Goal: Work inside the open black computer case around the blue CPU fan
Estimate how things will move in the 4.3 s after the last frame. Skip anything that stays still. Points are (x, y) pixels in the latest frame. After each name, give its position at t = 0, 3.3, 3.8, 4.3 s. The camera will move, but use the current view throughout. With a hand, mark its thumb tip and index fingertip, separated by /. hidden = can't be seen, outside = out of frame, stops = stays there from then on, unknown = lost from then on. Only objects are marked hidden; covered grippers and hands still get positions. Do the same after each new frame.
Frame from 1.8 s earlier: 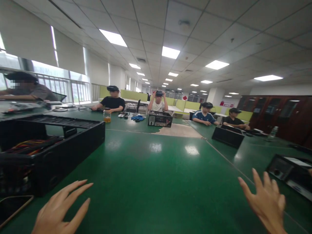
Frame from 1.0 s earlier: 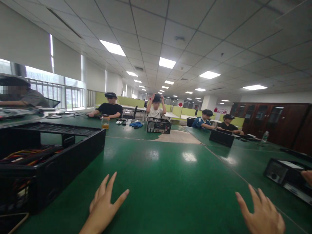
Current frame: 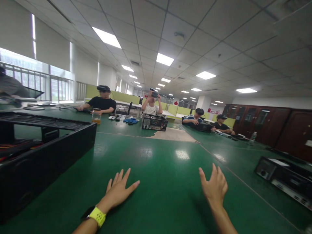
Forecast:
right hand: (202, 170)/(215, 165) (199, 192)/(196, 190) (199, 198)/(195, 192) (201, 203)/(197, 192)

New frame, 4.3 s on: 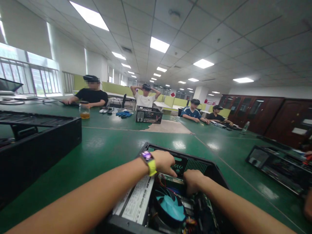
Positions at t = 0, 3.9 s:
left hand: (176, 177)/(171, 170) (126, 182)/(123, 189)
right hand: (190, 195)/(187, 185) (232, 169)/(246, 158)

